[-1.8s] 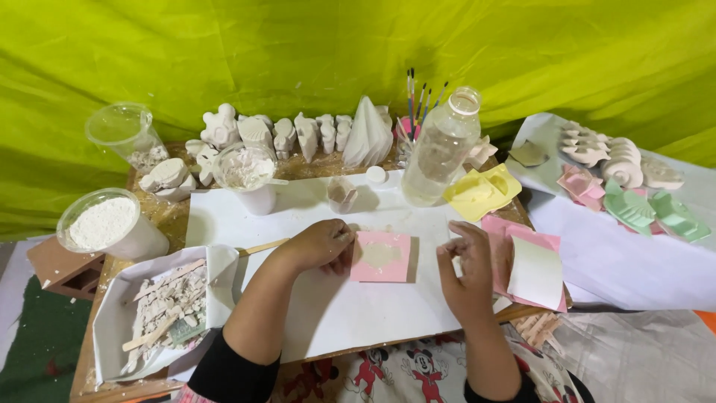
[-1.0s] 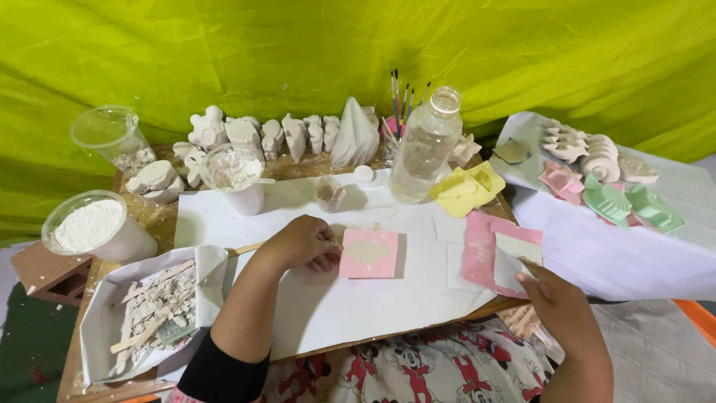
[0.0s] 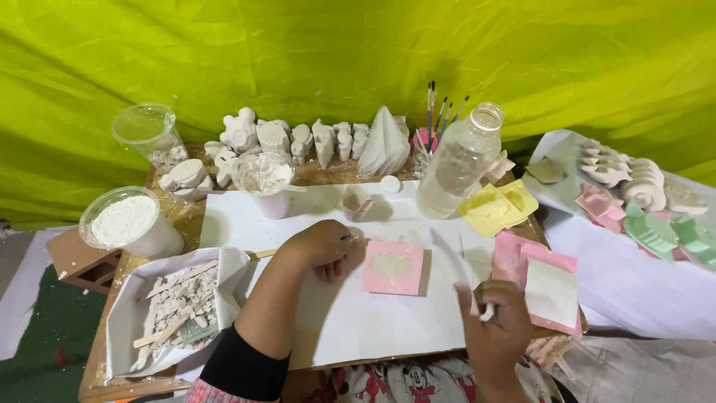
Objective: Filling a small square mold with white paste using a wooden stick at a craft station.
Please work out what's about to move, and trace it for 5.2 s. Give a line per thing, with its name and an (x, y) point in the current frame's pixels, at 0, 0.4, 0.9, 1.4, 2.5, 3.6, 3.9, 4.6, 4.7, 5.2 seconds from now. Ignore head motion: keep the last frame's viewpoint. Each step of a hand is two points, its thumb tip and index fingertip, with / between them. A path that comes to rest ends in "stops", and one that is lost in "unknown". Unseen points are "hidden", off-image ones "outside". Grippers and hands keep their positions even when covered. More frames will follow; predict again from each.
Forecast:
white paper strip: (454, 264) (423, 280) (459, 275) (427, 303) (410, 299) (446, 218) (432, 239) (439, 225) (442, 231) (430, 234)
left hand: (362, 241)/(342, 261) (360, 240)/(343, 264) (356, 235)/(342, 258) (357, 236)/(340, 259) (354, 238)/(342, 259) (363, 244)/(359, 263) stops
right hand: (460, 288)/(475, 302) (444, 310)/(465, 315) (463, 293)/(477, 302) (446, 305)/(460, 311) (412, 314)/(437, 330) (459, 237)/(468, 223) (442, 251)/(447, 240) (452, 225)/(456, 226) (453, 238)/(466, 248) (446, 250)/(459, 249)

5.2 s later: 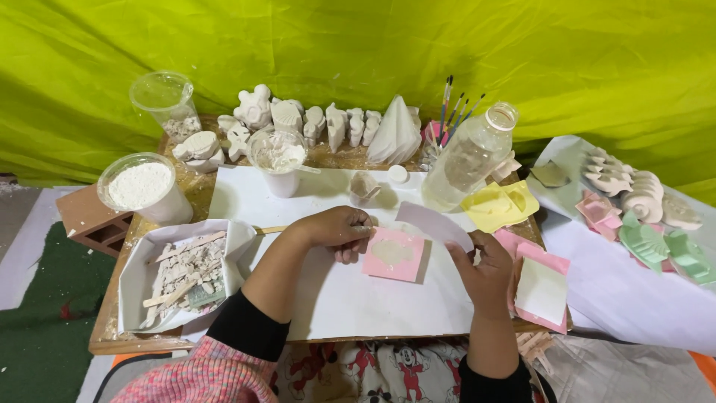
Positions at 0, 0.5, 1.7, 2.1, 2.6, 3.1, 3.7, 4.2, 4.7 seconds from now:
white paper strip: (435, 224) (439, 222) (384, 280) (425, 256) (429, 255) (403, 278) (417, 261) (413, 266) (413, 279)
pink square mold: (394, 254) (394, 254) (390, 258) (367, 271) stops
left hand: (372, 232)/(363, 249) (372, 232)/(365, 249) (346, 285)/(356, 270) (336, 285)/(332, 284) stops
right hand: (449, 240)/(462, 241) (450, 239)/(463, 244) (407, 292)/(416, 297) (422, 286)/(431, 269) (430, 282)/(430, 274) (411, 292)/(414, 293) (423, 286)/(423, 281) (421, 287)/(425, 279) (416, 290)/(418, 286)

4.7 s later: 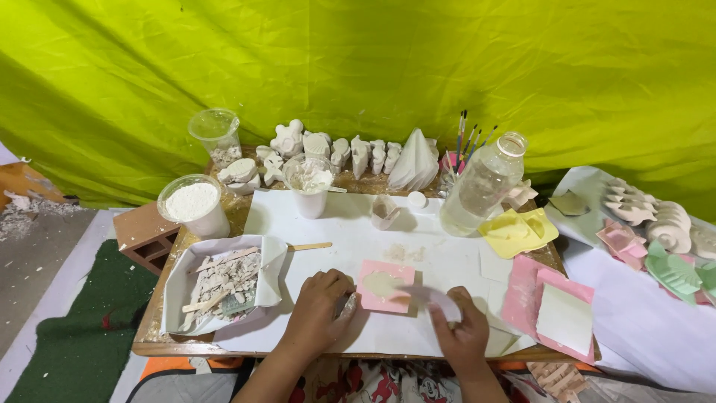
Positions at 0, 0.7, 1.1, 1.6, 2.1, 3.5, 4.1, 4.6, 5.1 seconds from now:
white paper strip: (428, 297) (431, 279) (416, 298) (402, 301) (439, 283) (430, 287) (411, 324) (422, 286) (441, 272)
right hand: (432, 307)/(434, 303) (431, 307)/(434, 299) (422, 315)/(442, 334) (411, 328)/(425, 339) (436, 311)/(449, 332) (425, 318)/(445, 341) (415, 335)/(437, 349) (425, 320)/(451, 340) (444, 303)/(464, 327)

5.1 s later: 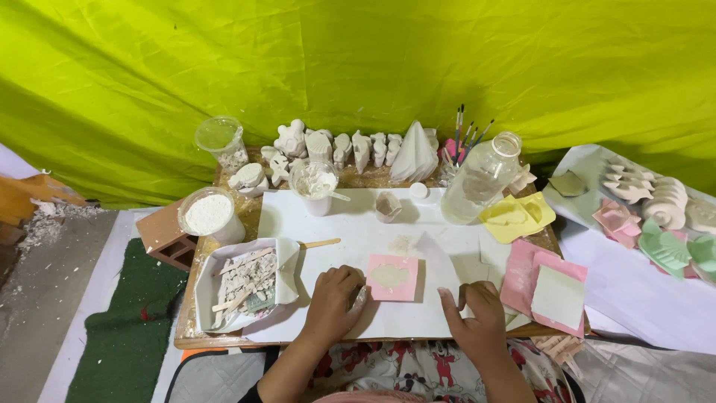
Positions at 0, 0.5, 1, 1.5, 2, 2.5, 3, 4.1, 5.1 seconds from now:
white paper strip: (440, 265) (441, 268) (413, 301) (438, 274) (437, 274) (423, 287) (410, 304) (420, 284) (419, 285)
right hand: (442, 293)/(461, 313) (449, 292)/(467, 309) (421, 313)/(430, 319) (440, 303)/(457, 319) (438, 296)/(456, 316) (440, 303)/(461, 318) (424, 322)/(435, 326) (429, 313)/(452, 330) (433, 304)/(451, 320)

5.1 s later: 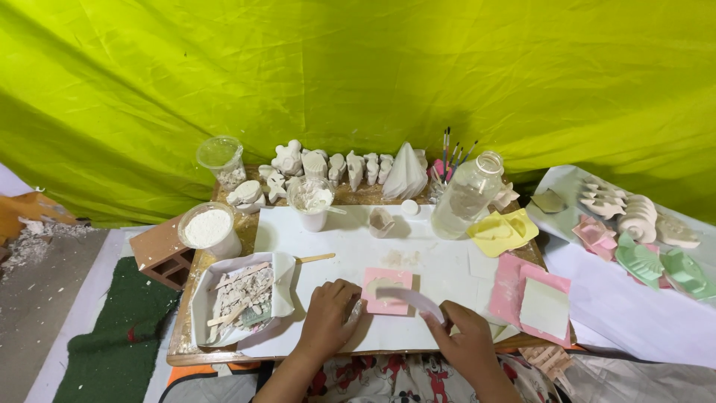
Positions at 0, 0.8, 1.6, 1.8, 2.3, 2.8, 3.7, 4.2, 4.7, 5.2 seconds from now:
white paper strip: (412, 298) (415, 304) (424, 284) (406, 315) (404, 302) (431, 286) (411, 294) (421, 284) (409, 290) (395, 314)
left hand: (363, 303)/(361, 297) (363, 303)/(362, 297) (364, 304)/(361, 298) (364, 304)/(361, 297) (364, 303)/(362, 298) (364, 304)/(362, 297) (364, 304)/(362, 298) (365, 303)/(362, 297) (364, 303)/(362, 298) (354, 316)/(361, 297)
right hand: (425, 316)/(443, 331) (427, 316)/(436, 324) (430, 314)/(450, 330) (420, 325)/(440, 340) (413, 330)/(426, 341) (436, 312)/(458, 331) (421, 324)/(445, 339) (427, 312)/(447, 330) (424, 312)/(438, 329) (415, 326)/(426, 339)

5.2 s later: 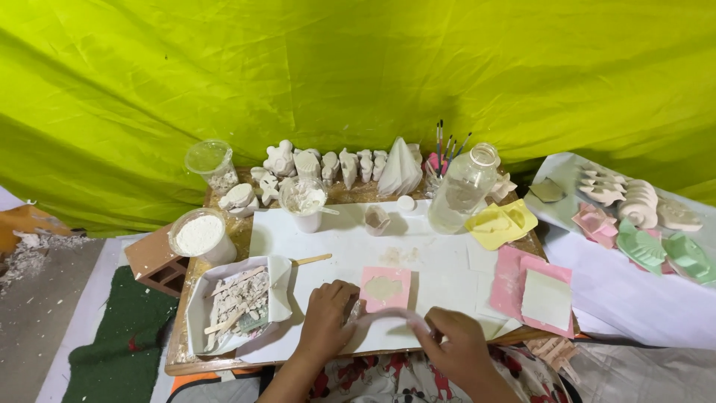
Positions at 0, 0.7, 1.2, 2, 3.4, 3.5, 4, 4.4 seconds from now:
white paper strip: (393, 315) (405, 296) (425, 282) (421, 277) (421, 284) (431, 277) (422, 274) (408, 289)
left hand: (352, 318)/(358, 299) (362, 305)/(360, 299) (361, 305)/(359, 298) (350, 308)/(361, 291) stops
right hand: (413, 326)/(425, 338) (416, 324)/(444, 337) (423, 306)/(440, 326) (430, 304)/(448, 320) (429, 300)/(441, 317) (426, 304)/(441, 325) (427, 295)/(442, 317) (415, 308)/(427, 326)

